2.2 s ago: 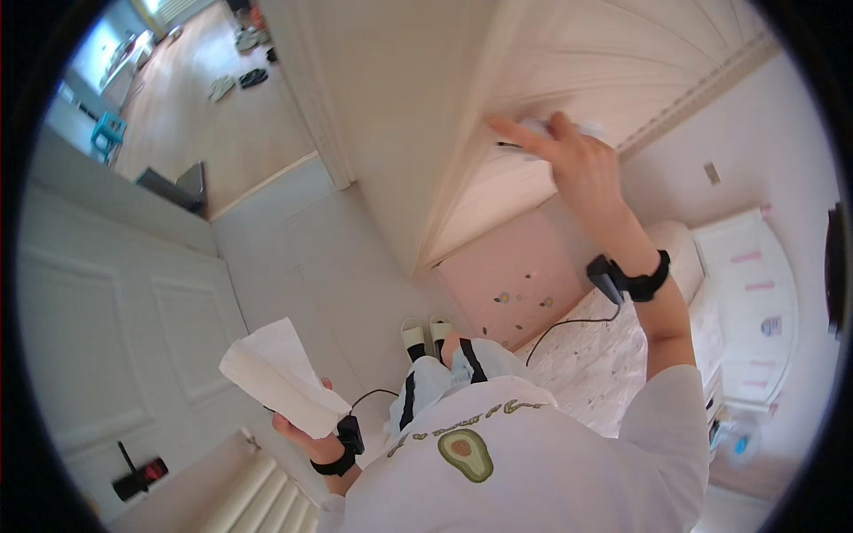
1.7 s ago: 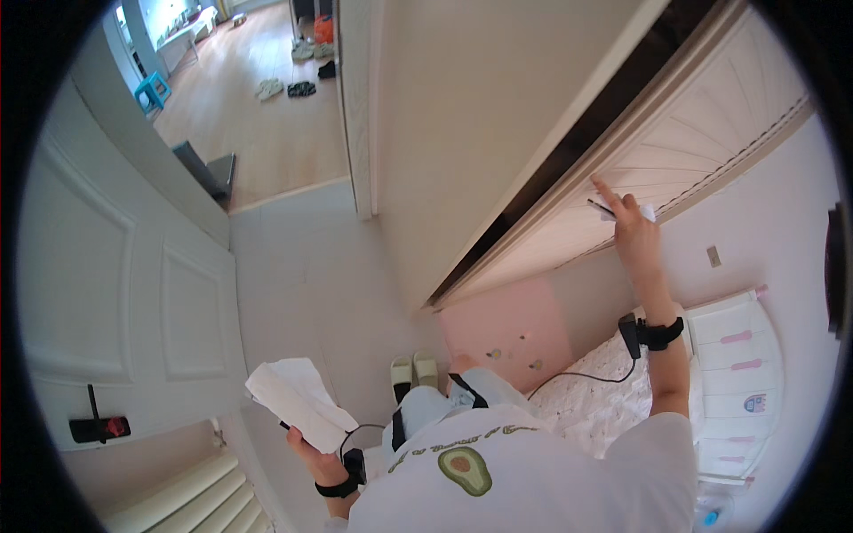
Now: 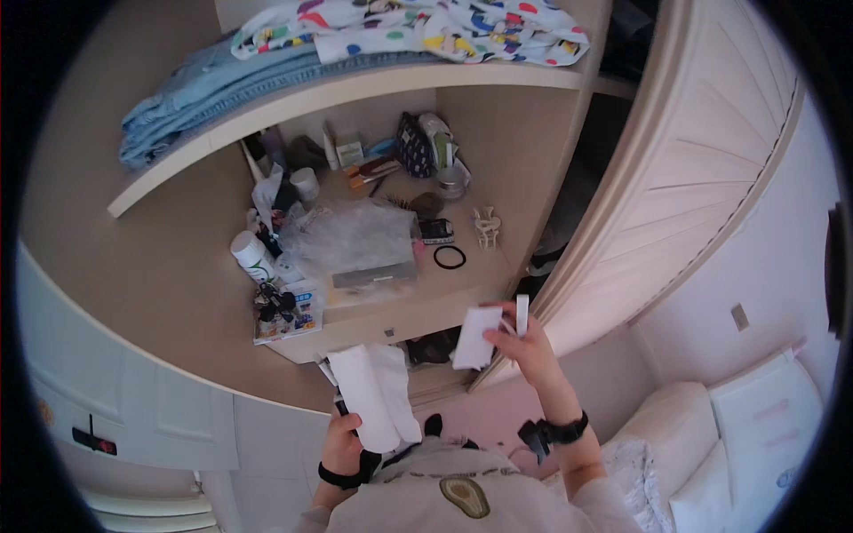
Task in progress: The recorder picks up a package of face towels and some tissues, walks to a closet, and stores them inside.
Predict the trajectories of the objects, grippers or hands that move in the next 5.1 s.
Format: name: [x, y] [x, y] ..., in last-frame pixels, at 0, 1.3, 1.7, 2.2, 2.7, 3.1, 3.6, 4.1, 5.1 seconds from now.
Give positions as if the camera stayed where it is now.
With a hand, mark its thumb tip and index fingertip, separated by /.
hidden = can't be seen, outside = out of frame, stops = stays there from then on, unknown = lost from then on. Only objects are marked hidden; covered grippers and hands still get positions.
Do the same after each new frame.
flat white tissue packet: [476, 337] [448, 149] [451, 152] [442, 159] [444, 156] [447, 157] [462, 161] stops
slim white sticks and thin brush: [520, 316] [461, 130] hidden hidden hidden hidden [411, 177] [461, 221] [451, 207]
white face towel roll: [376, 393] [313, 346] [299, 368] [286, 391] [282, 393] [289, 398] [303, 377] [340, 335] [350, 340]
bunch of pens: [333, 386] [279, 349] [267, 374] [257, 402] [254, 402] [259, 408] [270, 385] [305, 335] [313, 341]
cream hair claw clip: [486, 227] [486, 227] [486, 227] [486, 227] [486, 227] [486, 227] [486, 227] [486, 227] [473, 197]
left hand: [352, 412]/[360, 382] [301, 361]/[307, 340] [289, 386]/[297, 366] [278, 409]/[285, 386] [273, 408]/[281, 387] [277, 415]/[284, 396] [293, 397]/[297, 376] [324, 352]/[328, 330] [338, 355]/[336, 336]
right hand: [487, 336]/[486, 312] [444, 134]/[455, 119] [435, 123]/[437, 107] [436, 143]/[436, 140] [432, 136]/[433, 131] [434, 144]/[436, 144] [397, 152]/[378, 151] [456, 231]/[448, 223] [462, 223]/[457, 199]

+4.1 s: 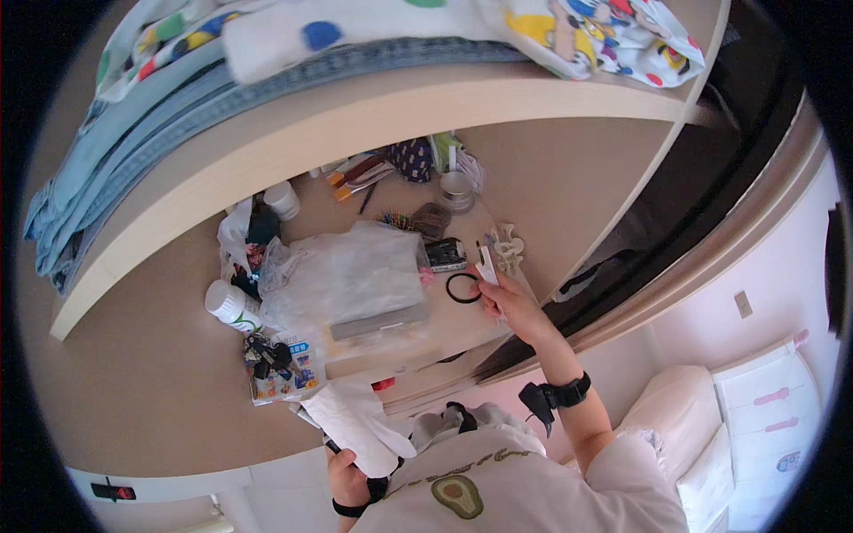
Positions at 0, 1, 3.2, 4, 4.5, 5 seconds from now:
slim white sticks and thin brush: [486, 266] [471, 248] [479, 263] [489, 257] [496, 260] [492, 254]
cream hair claw clip: [505, 248] [490, 223] stops
black hair tie: [464, 288] [464, 288] [492, 282] [487, 272] [469, 286] [469, 286]
right hand: [482, 283]/[469, 268] [487, 266]/[479, 237] [499, 292]/[489, 257] [503, 282]/[497, 250] [511, 285]/[507, 253] [502, 268]/[498, 237]

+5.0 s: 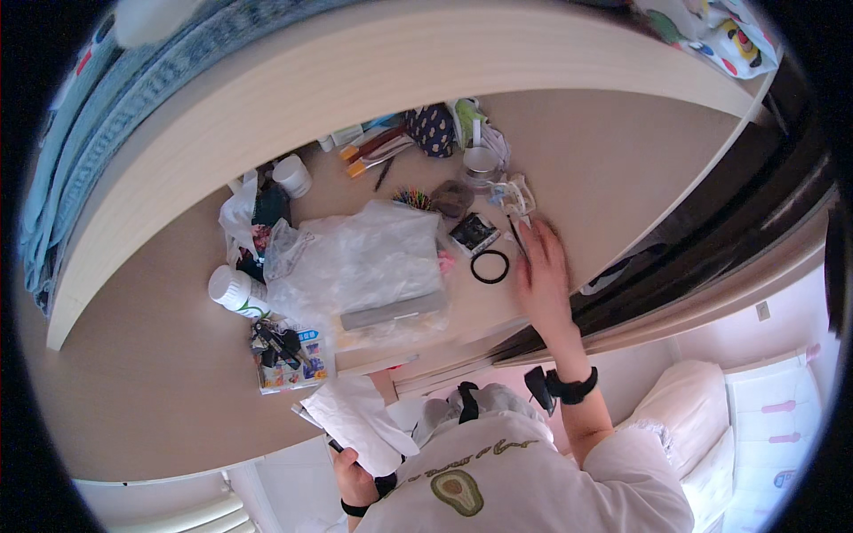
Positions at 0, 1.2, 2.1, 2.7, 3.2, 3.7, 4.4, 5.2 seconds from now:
white face towel roll: [357, 421] [475, 250] [465, 192] [463, 185] stops
black pocket tissue pack: hidden [444, 316] [365, 393] [426, 323] [492, 246] [477, 256] [487, 245] [487, 245]
bunch of pens: [320, 429] [405, 280] [295, 372] [355, 325] [351, 357] [355, 371] [395, 332] [457, 274]
left hand: [346, 446]/[346, 413] [426, 280]/[416, 265] [305, 385]/[330, 352] [373, 331]/[389, 303] [340, 351]/[356, 340] [347, 362]/[362, 351] [393, 359]/[401, 330] [322, 322]/[292, 302]
right hand: [529, 256]/[526, 222] [480, 294]/[502, 226] [439, 275]/[435, 225] [429, 347]/[425, 319] [502, 257]/[508, 227] [489, 274]/[484, 249] [421, 370]/[412, 359] [456, 315]/[448, 305]

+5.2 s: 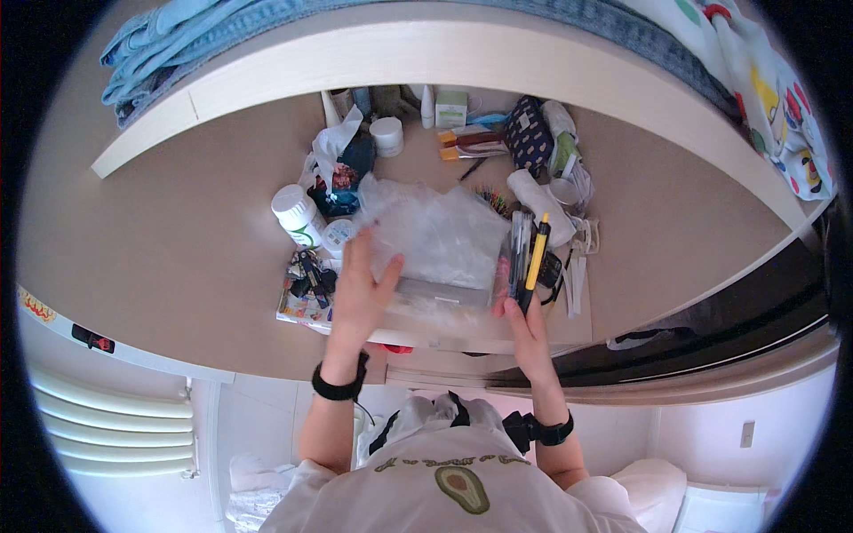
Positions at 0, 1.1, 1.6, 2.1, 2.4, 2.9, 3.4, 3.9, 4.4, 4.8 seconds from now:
bunch of pens: [525, 263] [530, 261] [539, 249] [589, 278] [585, 258] [585, 253] [588, 254] [598, 263] [609, 271] [608, 275]
clear plastic bag: [429, 237] [434, 245] [440, 230] stops
left hand: [392, 254]/[371, 225] [452, 300]/[449, 271] [461, 290]/[459, 260] [468, 285]/[466, 258] [469, 285]/[469, 255] [471, 284]/[472, 256] [495, 292]/[505, 266] [572, 284]/[585, 260] [587, 277]/[594, 265] [591, 293]/[596, 288]
right hand: [511, 297]/[506, 287] [519, 300]/[510, 289] [526, 290]/[522, 278] [593, 326]/[614, 286] [588, 298]/[607, 261] [568, 287]/[576, 268] [571, 295]/[581, 275] [591, 311]/[609, 288] [589, 329]/[605, 292] [592, 323]/[616, 290]

